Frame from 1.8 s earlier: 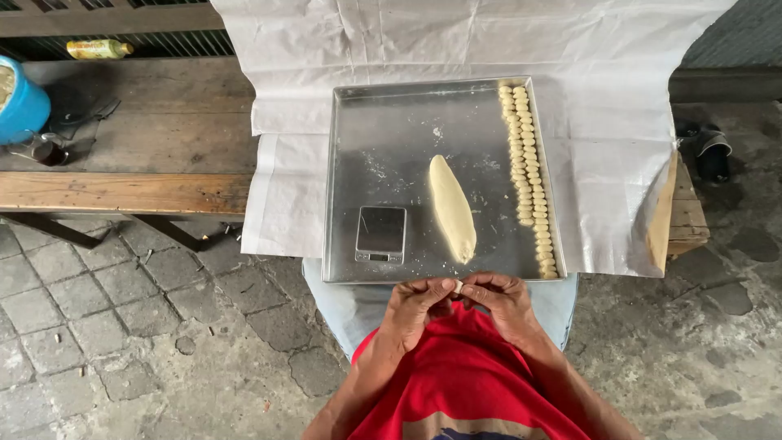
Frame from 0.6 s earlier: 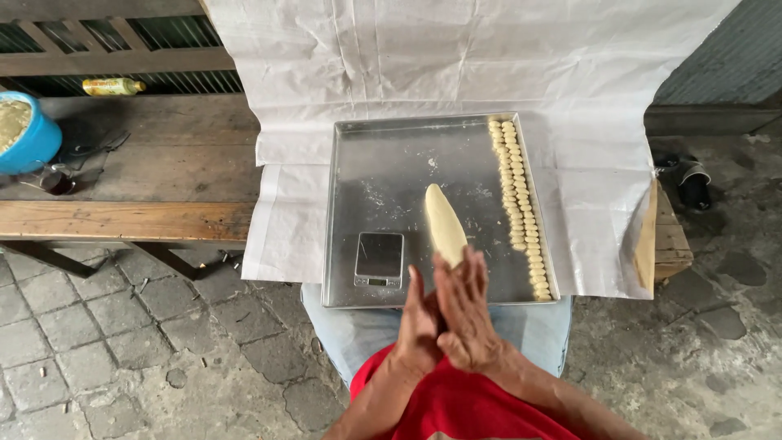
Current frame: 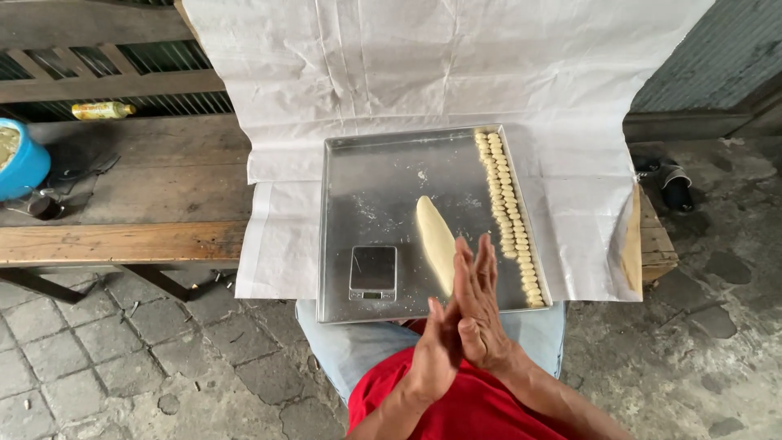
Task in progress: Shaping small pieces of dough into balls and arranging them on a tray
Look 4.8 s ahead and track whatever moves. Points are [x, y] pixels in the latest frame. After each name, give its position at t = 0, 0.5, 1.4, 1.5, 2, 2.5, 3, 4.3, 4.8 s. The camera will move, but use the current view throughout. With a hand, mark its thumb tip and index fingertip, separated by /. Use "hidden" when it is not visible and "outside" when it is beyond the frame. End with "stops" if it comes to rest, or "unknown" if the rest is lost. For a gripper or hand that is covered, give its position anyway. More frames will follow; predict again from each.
large lump of dough: [436, 242] [436, 242] [436, 242] [436, 242] [436, 242] [436, 242] [424, 234] [446, 255] [439, 247]
small dough piece: hidden hidden hidden hidden [505, 255] [496, 242] [502, 253] stops
left hand: [431, 300]/[473, 274] [430, 294]/[457, 253] [407, 273]/[453, 259] [400, 274]/[447, 257] [430, 303]/[433, 294] [430, 305]/[433, 297] [456, 298]/[459, 271] [461, 236]/[453, 239] [419, 232]/[421, 239]
right hand: [462, 321]/[461, 256] [465, 326]/[463, 259] [446, 288]/[444, 264] [436, 311]/[431, 298] [513, 262]/[512, 256] [496, 249]/[500, 242] [414, 223]/[419, 203] [441, 285]/[470, 263] [445, 277]/[453, 245]

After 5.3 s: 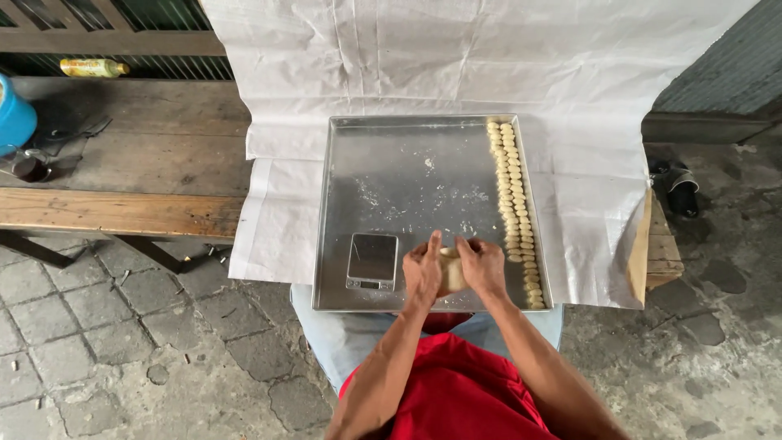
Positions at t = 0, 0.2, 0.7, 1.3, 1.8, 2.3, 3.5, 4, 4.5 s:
large lump of dough: [451, 269] [453, 272] [447, 245] [445, 248] [437, 231] [434, 238] stops
small dough piece: hidden hidden hidden hidden hidden [452, 264] [378, 259] [445, 278] [450, 286]
left hand: [436, 236]/[443, 257] [437, 239]/[445, 259] [452, 213]/[436, 224] [467, 212]/[448, 197] [439, 281]/[447, 251] [442, 286]/[446, 256] [379, 259]/[374, 251] [446, 281]/[441, 269] [454, 288]/[451, 283]
right hand: [452, 244]/[453, 255] [448, 239]/[443, 248] [452, 226]/[456, 233] [451, 263]/[461, 261] [444, 264]/[452, 255] [450, 269]/[454, 265] [445, 287]/[446, 275] [450, 287]/[450, 278] [447, 292]/[450, 281]

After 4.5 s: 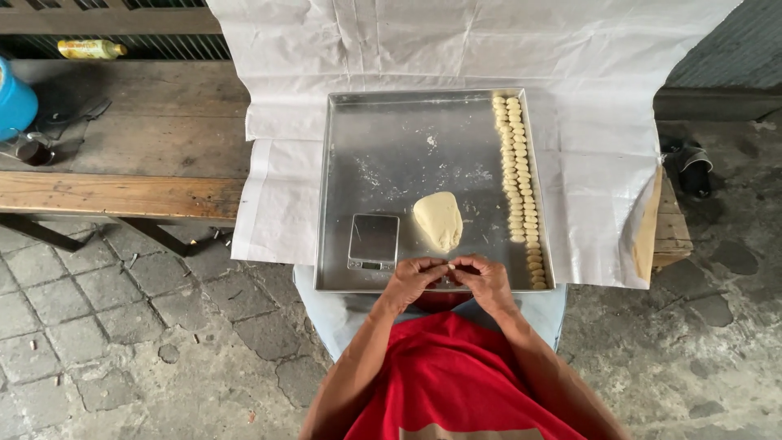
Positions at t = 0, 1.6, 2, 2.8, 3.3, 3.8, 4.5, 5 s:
small dough piece: [450, 266] hidden hidden hidden hidden hidden [499, 251] [519, 247]
left hand: [453, 268]/[451, 264] [424, 268]/[475, 258] [427, 256]/[470, 240] [406, 251]/[440, 209] [420, 267]/[435, 223] [423, 245]/[468, 228] [437, 269]/[440, 253] [431, 278]/[435, 274]
right hand: [447, 273]/[450, 262] [451, 295]/[447, 224] [439, 330]/[424, 253] [445, 338]/[436, 252] [474, 297]/[473, 230] [493, 258]/[478, 215] [497, 258]/[497, 249] [521, 252]/[521, 244]

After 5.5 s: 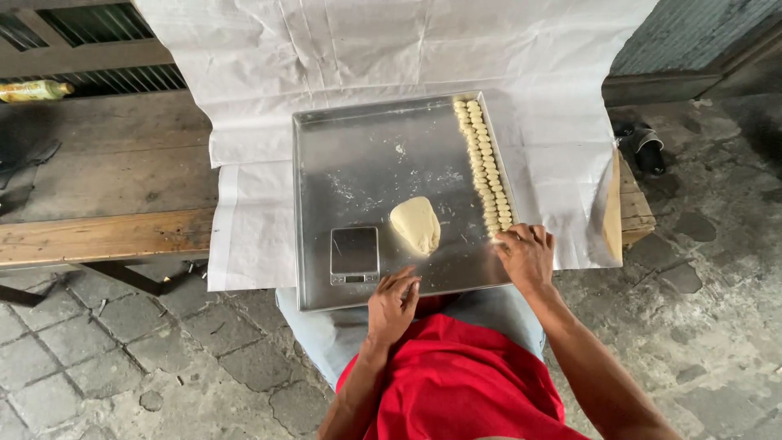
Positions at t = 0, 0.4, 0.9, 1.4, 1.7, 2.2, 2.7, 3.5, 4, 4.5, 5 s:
small dough piece: hidden hidden hidden [427, 246] [434, 252] [420, 274] [394, 263] [364, 256] stops
tiny dough scrap: hidden hidden hidden hidden hidden hidden hidden hidden [426, 253] [418, 260] [381, 265]
left hand: [416, 284]/[419, 282] [418, 286]/[419, 282] [417, 288]/[418, 284] [417, 287]/[417, 284] [418, 287]/[417, 283] [417, 286]/[417, 272] [391, 267]/[391, 263] [396, 279]/[397, 276] [396, 282]/[397, 279] [399, 282]/[396, 273] [382, 269]/[380, 267]
right hand: [498, 247]/[498, 237] [436, 253]/[447, 239] [421, 252]/[433, 242] [437, 253]/[432, 246] [437, 256]/[433, 249] [423, 278]/[423, 268] [426, 271]/[423, 263] [418, 248]/[431, 246] [422, 256]/[426, 253] [420, 266]/[420, 260] [417, 281]/[405, 260]

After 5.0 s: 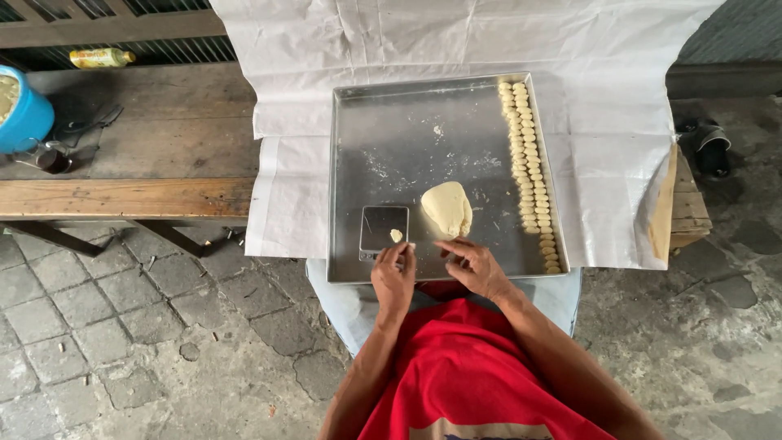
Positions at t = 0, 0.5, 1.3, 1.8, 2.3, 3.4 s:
small dough piece: [396, 235] [397, 236] [438, 254] [446, 255] [448, 253] [446, 265]
left hand: [411, 250]/[409, 247] [402, 244]/[396, 235] [438, 259]/[439, 249] [442, 258]/[445, 253] [452, 253]/[449, 257] [447, 259]/[452, 269]
right hand: [445, 264]/[435, 242] [446, 261]/[440, 248] [444, 261]/[441, 252] [446, 260]/[448, 249] stops

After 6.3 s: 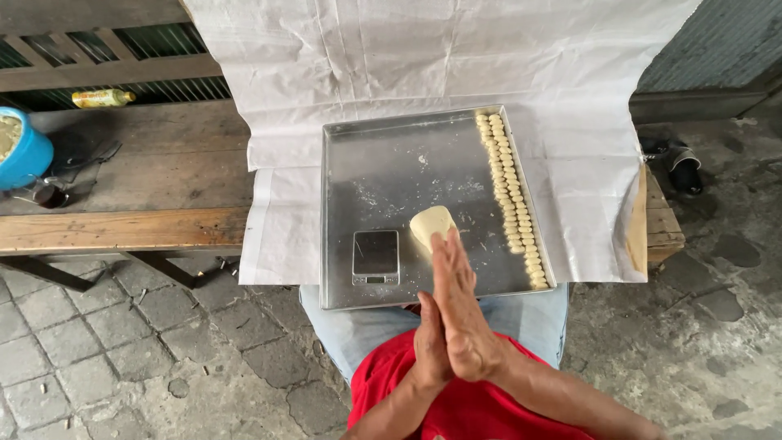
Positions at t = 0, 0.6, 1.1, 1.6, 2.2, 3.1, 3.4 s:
small dough piece: hidden hidden [432, 296] [482, 259] [516, 254] stops
left hand: [426, 306]/[441, 258] [423, 283]/[441, 238] [396, 263]/[439, 240] [414, 266]/[419, 252] [426, 284]/[427, 277] stops
right hand: [458, 338]/[440, 248] [472, 280]/[467, 209] [438, 271]/[430, 245] [481, 263]/[481, 256] [519, 259]/[519, 250] [427, 255]/[444, 241] [435, 253]/[440, 244]

